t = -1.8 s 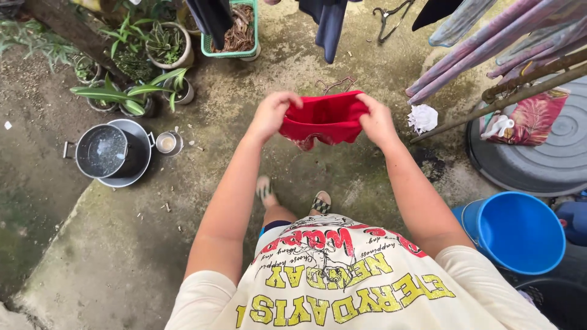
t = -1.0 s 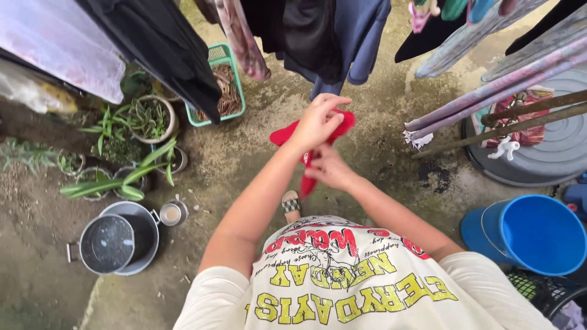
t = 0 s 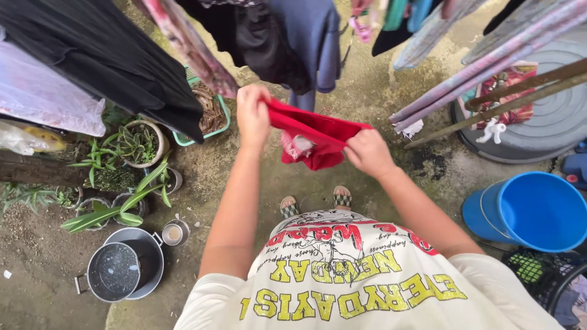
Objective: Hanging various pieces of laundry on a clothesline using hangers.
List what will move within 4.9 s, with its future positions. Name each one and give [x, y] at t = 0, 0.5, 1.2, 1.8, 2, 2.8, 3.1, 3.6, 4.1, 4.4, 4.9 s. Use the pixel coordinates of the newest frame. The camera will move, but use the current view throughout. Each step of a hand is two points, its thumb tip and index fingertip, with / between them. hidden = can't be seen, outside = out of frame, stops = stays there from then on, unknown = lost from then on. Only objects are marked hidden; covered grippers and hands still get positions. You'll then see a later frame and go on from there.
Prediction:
red printed shirt: [314, 136] [340, 133] [381, 138] [393, 127] [378, 122] [374, 130] [375, 135] [358, 151] [322, 146] [306, 141] [305, 155]
black plastic hanger: hidden hidden hidden outside [491, 10] [405, 115] [393, 125] [349, 108] [324, 104] [313, 97] [296, 116]
left hand: [260, 101]/[265, 98] [304, 120]/[310, 101] [401, 79]/[406, 56] [387, 81]/[397, 58] [381, 83]/[390, 60] [327, 98]/[330, 76] [336, 114]/[345, 97] [336, 124]/[328, 117] [266, 129]/[264, 123] [224, 124]/[219, 114] [262, 130]/[251, 127]
right hand: [346, 150]/[351, 147] [371, 149]/[371, 142] outside outside [461, 54]/[476, 42] [442, 119]/[429, 130] [394, 136]/[407, 132] [396, 124]/[399, 106] [384, 122]/[384, 121] [378, 121]/[377, 121] [374, 132]/[368, 121]

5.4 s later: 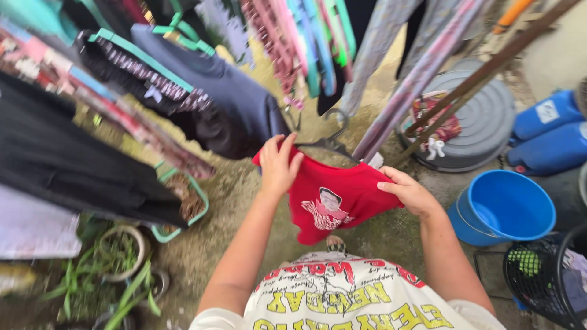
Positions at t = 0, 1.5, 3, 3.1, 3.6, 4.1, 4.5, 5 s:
red printed shirt: [332, 194] [350, 158] [460, 44] [469, 43] [429, 125] stops
black plastic hanger: [328, 144] [411, 88] outside outside hidden hidden hidden hidden
pink and lilac tie-dye garment: [422, 78] outside outside stops
left hand: [301, 157]/[294, 136] [387, 126]/[386, 125] outside outside [351, 170]/[353, 162] [394, 231]/[398, 229] [513, 309]/[519, 307] [571, 304]/[575, 302]
right hand: [379, 186]/[374, 182] outside [482, 25]/[492, 9] [458, 51]/[463, 40] [363, 159]/[362, 155] [434, 267]/[433, 263] outside [566, 293]/[565, 290]

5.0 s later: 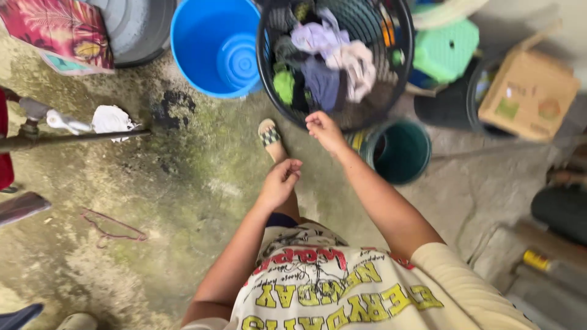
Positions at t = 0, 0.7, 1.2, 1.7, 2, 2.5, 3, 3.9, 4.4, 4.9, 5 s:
light gray shorts with patterned waistband: hidden hidden hidden hidden hidden [323, 49] [338, 78] [321, 74] [274, 117] [185, 263] [169, 298]
pale pinkish-beige garment: [355, 67] [355, 67] [355, 67] [293, 66] [299, 71] stops
lavender garment: [319, 37] [319, 37] [331, 32] [321, 5] [321, 5] [321, 5] [321, 5] [361, 32] [341, 57] stops
slate blue garment: [321, 82] [320, 73] [299, 67] hidden hidden hidden hidden hidden hidden hidden hidden
left hand: [297, 175]/[300, 165] [295, 105]/[294, 95] [296, 99]/[294, 89] [298, 103]/[295, 94] [298, 102]/[295, 92] [296, 98]/[293, 88] [300, 103]/[294, 93] [310, 58]/[325, 57] [266, 126]/[258, 115] [141, 328]/[150, 321] outside
right hand: [308, 127]/[307, 124] [313, 98]/[304, 88] [333, 55]/[340, 35] [277, 85]/[275, 70] [315, 64]/[317, 51] [317, 74]/[316, 60] [355, 77]/[340, 76] [378, 53]/[386, 31] [290, 116]/[272, 114] [197, 231]/[187, 226] [177, 250]/[165, 249]

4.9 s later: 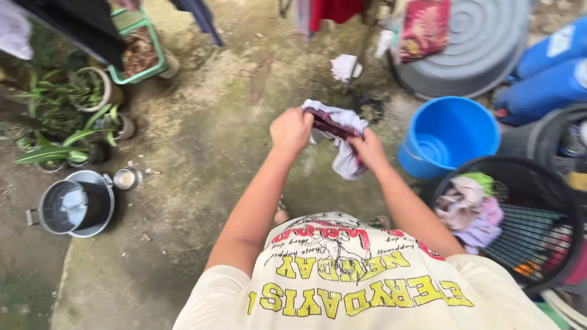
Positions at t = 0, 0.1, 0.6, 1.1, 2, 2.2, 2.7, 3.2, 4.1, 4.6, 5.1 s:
light gray shorts with patterned waistband: [338, 136] [309, 130] [227, 92] [186, 45] outside outside outside [221, 9] [222, 31] [118, 31] [102, 41]
left hand: [308, 113]/[301, 119] [264, 103]/[258, 110] [164, 77]/[164, 72] outside outside outside outside outside outside outside [54, 10]/[49, 3]
right hand: [351, 141]/[351, 133] [337, 129]/[335, 120] [270, 72]/[265, 63] outside outside outside outside outside [225, 28]/[225, 25] [116, 21]/[113, 14] [82, 21]/[77, 14]

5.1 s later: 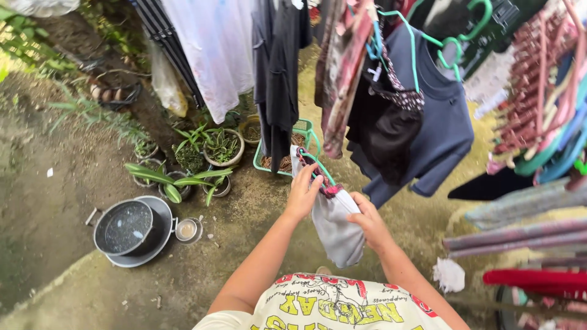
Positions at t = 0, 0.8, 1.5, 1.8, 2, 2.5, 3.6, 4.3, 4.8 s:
light gray shorts with patterned waistband: [332, 215] [219, 85] [256, 3] [247, 14] [236, 13] outside stops
mint green plastic hanger: [315, 160] outside outside outside outside hidden hidden hidden hidden
left hand: [320, 179]/[315, 165] [203, 36]/[210, 30] outside outside outside [268, 94]/[273, 80] outside outside outside
right hand: [349, 218]/[342, 202] [253, 97]/[251, 90] [260, 89]/[258, 87] [259, 88]/[258, 87] [262, 89]/[260, 87] [314, 146]/[313, 143] outside outside outside

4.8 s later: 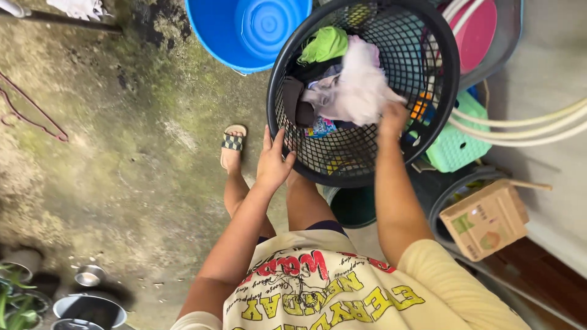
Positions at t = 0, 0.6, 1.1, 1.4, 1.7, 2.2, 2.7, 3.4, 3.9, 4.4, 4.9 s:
lime green underwear: [324, 45] [329, 50] [344, 136] [224, 250] outside outside outside outside outside outside outside
pale pinkish-beige garment: [356, 87] [385, 91] [385, 91] [385, 91] [385, 91] hidden hidden hidden hidden hidden hidden
left hand: [293, 154]/[281, 127] [302, 164]/[291, 139] [322, 191]/[288, 157] [193, 276]/[177, 267] outside outside outside outside outside outside outside
right hand: [382, 101]/[383, 101] [328, 62]/[333, 52] [365, 160]/[352, 160] [262, 222]/[247, 210] [127, 316]/[117, 305] [28, 305]/[29, 292] outside unknown

